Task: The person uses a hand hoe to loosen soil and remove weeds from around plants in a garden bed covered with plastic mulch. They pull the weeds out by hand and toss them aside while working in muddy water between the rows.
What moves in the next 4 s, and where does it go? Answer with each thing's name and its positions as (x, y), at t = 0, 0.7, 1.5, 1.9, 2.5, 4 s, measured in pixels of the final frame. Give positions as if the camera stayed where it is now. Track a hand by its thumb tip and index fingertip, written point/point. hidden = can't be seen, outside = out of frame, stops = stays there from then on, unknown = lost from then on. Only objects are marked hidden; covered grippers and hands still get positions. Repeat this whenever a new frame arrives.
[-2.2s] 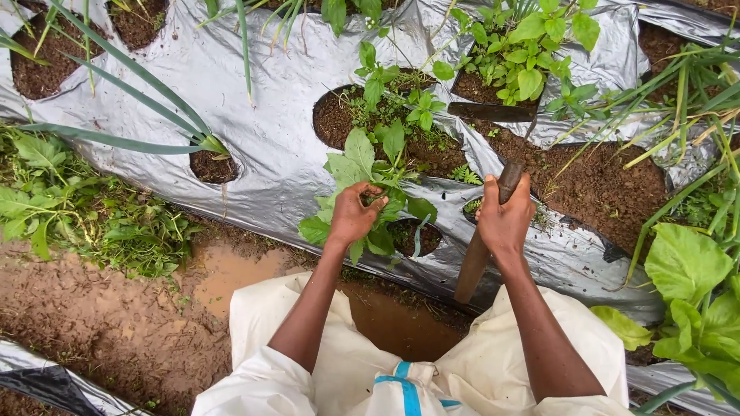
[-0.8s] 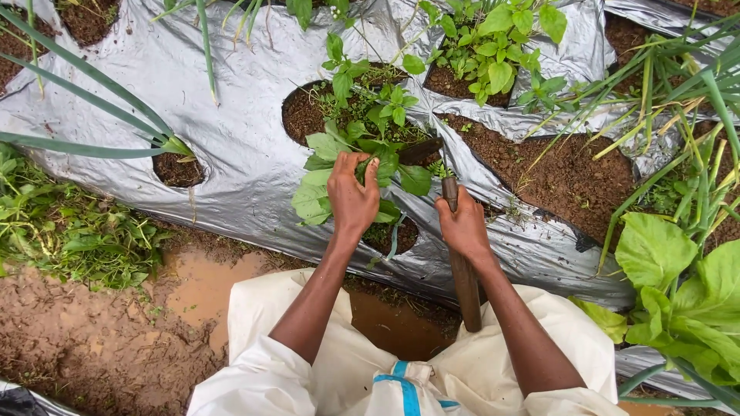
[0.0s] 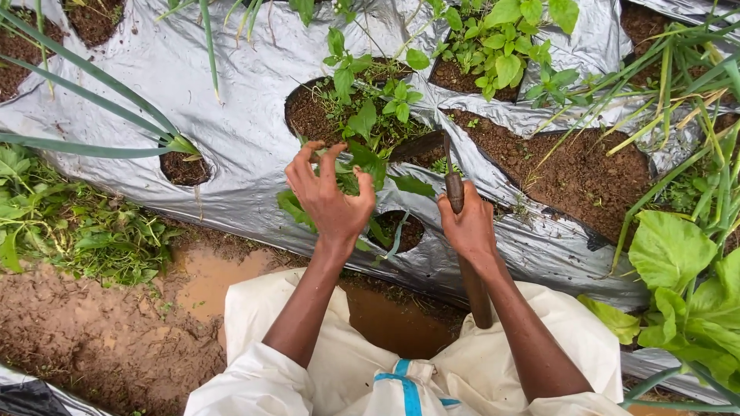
hand hoe with wooden handle: (456, 196) (484, 173) (483, 170) (475, 174) (461, 175) (442, 183)
bunch of leafy green weeds: (345, 194) (348, 203) (349, 201) (350, 208) stops
left hand: (354, 172)/(344, 149) (375, 167)/(382, 151) (382, 172)/(392, 159) (375, 163)/(369, 137) (371, 161)/(370, 146) (368, 162)/(371, 146)
right hand: (444, 197)/(452, 202) (472, 169)/(471, 178) (473, 167)/(471, 175) (464, 179)/(464, 182) (448, 174)/(448, 176) (435, 188)/(441, 186)

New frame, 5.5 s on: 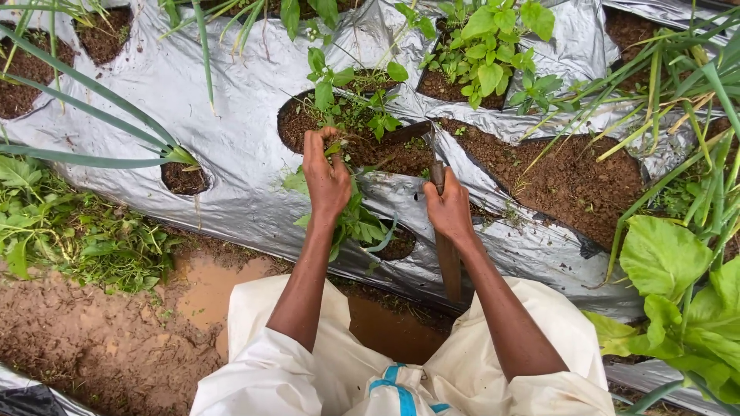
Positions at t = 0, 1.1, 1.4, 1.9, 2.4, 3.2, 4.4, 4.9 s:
hand hoe with wooden handle: (438, 183) (438, 178) (438, 177) (439, 181) (446, 170) (431, 163) (432, 180) (441, 182)
bunch of leafy green weeds: (339, 206) (347, 191) (342, 192) (339, 170) (335, 189) (344, 188) stops
left hand: (331, 154)/(337, 129) (396, 186)/(412, 156) (384, 158)/(374, 134) (375, 143)/(369, 115) (370, 164)/(370, 148) (379, 173)/(378, 153) (382, 183)/(378, 155) (371, 181)/(367, 156)
right hand: (428, 184)/(433, 174) (428, 180)/(428, 180) (426, 183)/(430, 182) (428, 183)/(436, 172) (433, 173)/(438, 178) (417, 171)/(424, 169) (418, 188)/(430, 182) (426, 191)/(435, 189)

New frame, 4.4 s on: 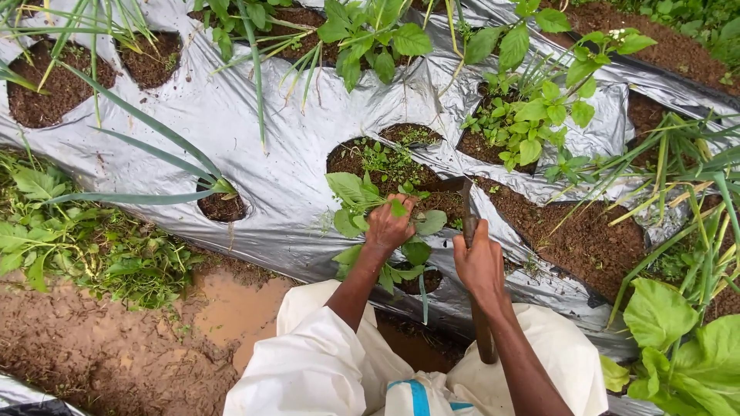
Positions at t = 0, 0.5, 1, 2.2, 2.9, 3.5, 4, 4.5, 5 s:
hand hoe with wooden handle: (472, 235) (478, 236) (470, 235) (486, 232) (491, 221) (462, 222) (509, 226) (509, 234) (510, 235)
bunch of leafy green weeds: (377, 229) (375, 223) (370, 224) (374, 207) (373, 208) (375, 203) (377, 202) (393, 206) (391, 206)
left hand: (412, 222)/(414, 198) (400, 216)/(400, 195) (396, 211)/(390, 192) (393, 202)/(399, 179) (406, 205)/(407, 177) (408, 209)/(406, 180) (421, 211)/(412, 184) (447, 211)/(444, 187) (423, 209)/(425, 187)
right hand: (458, 241)/(468, 236) (464, 243)/(472, 241) (459, 237)/(463, 232) (474, 234)/(469, 234) (480, 214)/(474, 221) (446, 223)/(455, 225) (497, 218)/(492, 228) (495, 226)/(494, 233) (497, 227)/(494, 236)

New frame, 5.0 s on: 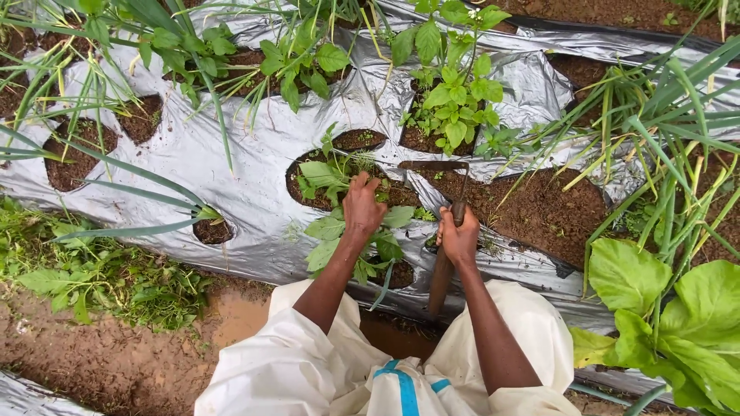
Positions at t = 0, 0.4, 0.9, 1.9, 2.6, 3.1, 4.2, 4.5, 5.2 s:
bunch of leafy green weeds: (349, 206) (319, 230) (326, 208) (320, 196) (270, 156) (369, 191) (315, 169) (375, 183) (381, 188)
left hand: (380, 204)/(379, 183) (321, 205)/(310, 189) (344, 207)/(338, 183) (338, 178)/(333, 163) (253, 130)/(251, 124) (380, 194)/(369, 187) (342, 198)/(337, 176) (393, 220)/(408, 199) (405, 211)/(404, 214)

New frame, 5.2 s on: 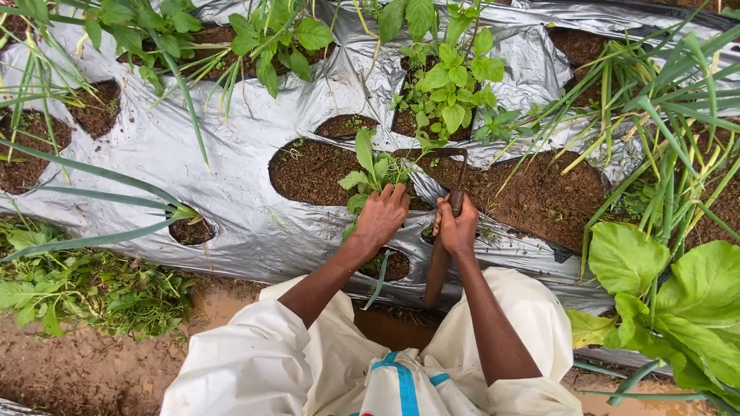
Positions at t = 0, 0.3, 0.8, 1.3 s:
bunch of leafy green weeds: (373, 177) (338, 156) (329, 151) (331, 147)
left hand: (400, 201)/(399, 204) (360, 177)/(353, 173) (354, 147)/(342, 125) (353, 140)/(350, 129)

